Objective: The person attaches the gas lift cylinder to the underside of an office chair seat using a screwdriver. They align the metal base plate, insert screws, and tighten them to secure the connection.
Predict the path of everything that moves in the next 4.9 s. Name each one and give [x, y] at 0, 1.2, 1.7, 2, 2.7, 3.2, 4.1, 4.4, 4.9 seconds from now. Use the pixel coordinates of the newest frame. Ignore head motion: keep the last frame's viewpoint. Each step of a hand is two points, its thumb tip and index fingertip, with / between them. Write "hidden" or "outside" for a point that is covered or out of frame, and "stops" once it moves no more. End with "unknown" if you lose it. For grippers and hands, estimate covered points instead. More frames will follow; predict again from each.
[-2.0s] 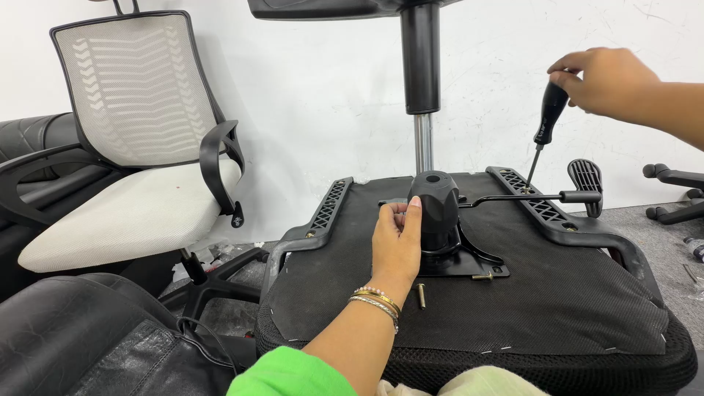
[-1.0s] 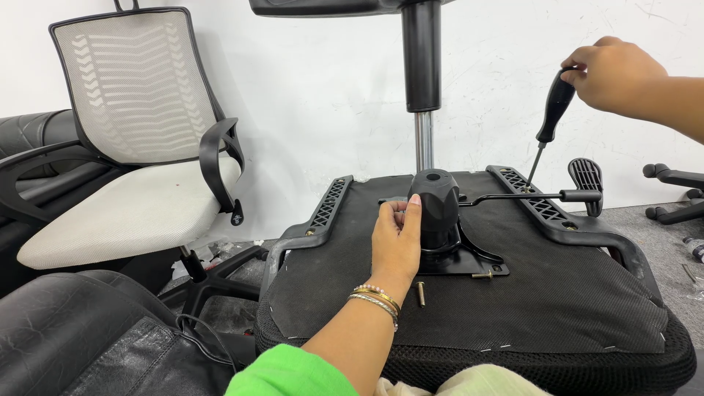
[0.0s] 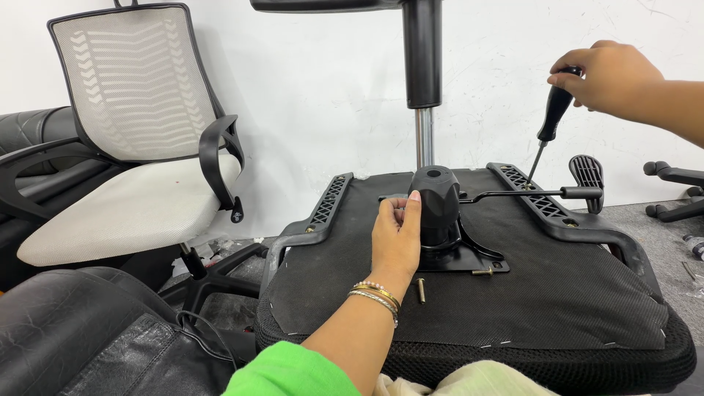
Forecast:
right hand: [557, 82]/[563, 75] [560, 81]/[570, 65] [555, 80]/[580, 73] [561, 75]/[569, 70] [571, 73]/[571, 64] [570, 77]/[583, 68] [569, 76]/[573, 58] [575, 76]/[580, 63] [575, 70]/[576, 61]

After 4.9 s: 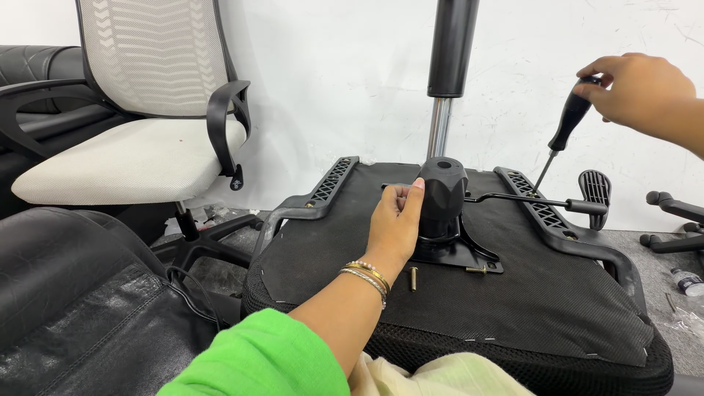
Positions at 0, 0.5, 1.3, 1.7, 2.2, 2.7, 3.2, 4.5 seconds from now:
right hand: [588, 90]/[590, 82] [591, 92]/[589, 80] [591, 90]/[589, 78] [597, 89]/[594, 83] [591, 86]/[600, 86] [587, 91]/[604, 85] [589, 98]/[613, 94] [589, 97]/[606, 84]

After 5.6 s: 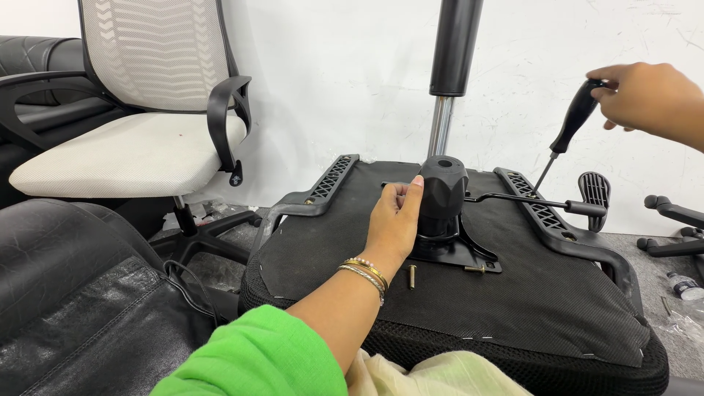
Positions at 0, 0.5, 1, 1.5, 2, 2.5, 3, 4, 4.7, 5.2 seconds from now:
right hand: [592, 99]/[600, 83] [595, 93]/[602, 84] [592, 91]/[606, 88] [584, 95]/[607, 91] [577, 104]/[610, 102] [601, 104]/[609, 88] [582, 101]/[596, 90] [580, 103]/[613, 99] [595, 108]/[601, 85] [603, 109]/[599, 89]

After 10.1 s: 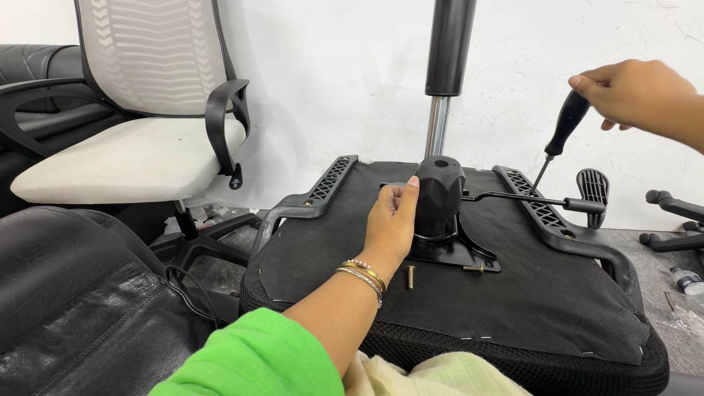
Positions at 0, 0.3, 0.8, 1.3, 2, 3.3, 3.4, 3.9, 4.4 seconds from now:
right hand: [575, 96]/[593, 93] [582, 96]/[589, 84] [575, 100]/[610, 97] [591, 97]/[594, 81] [587, 96]/[598, 87] [583, 101]/[612, 101] [578, 98]/[612, 101] [587, 96]/[591, 79] [584, 101]/[602, 93]

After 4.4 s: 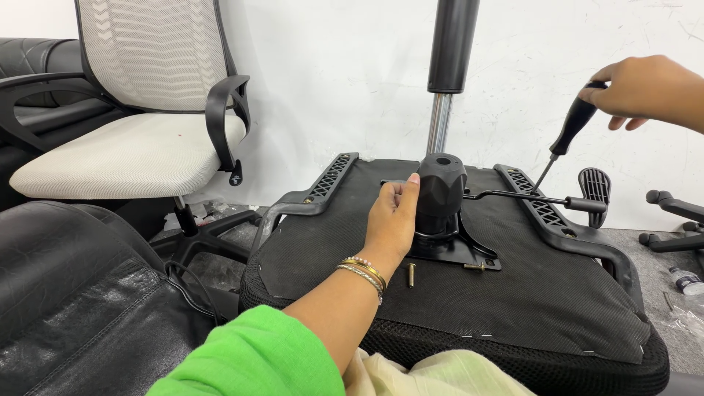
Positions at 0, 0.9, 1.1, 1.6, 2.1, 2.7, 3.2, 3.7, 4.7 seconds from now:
right hand: [587, 100]/[605, 93] [588, 101]/[596, 87] [586, 104]/[612, 92] [593, 100]/[599, 85] [594, 100]/[598, 86] [579, 103]/[600, 95] [581, 106]/[585, 95] [574, 104]/[593, 94] [571, 105]/[607, 105]

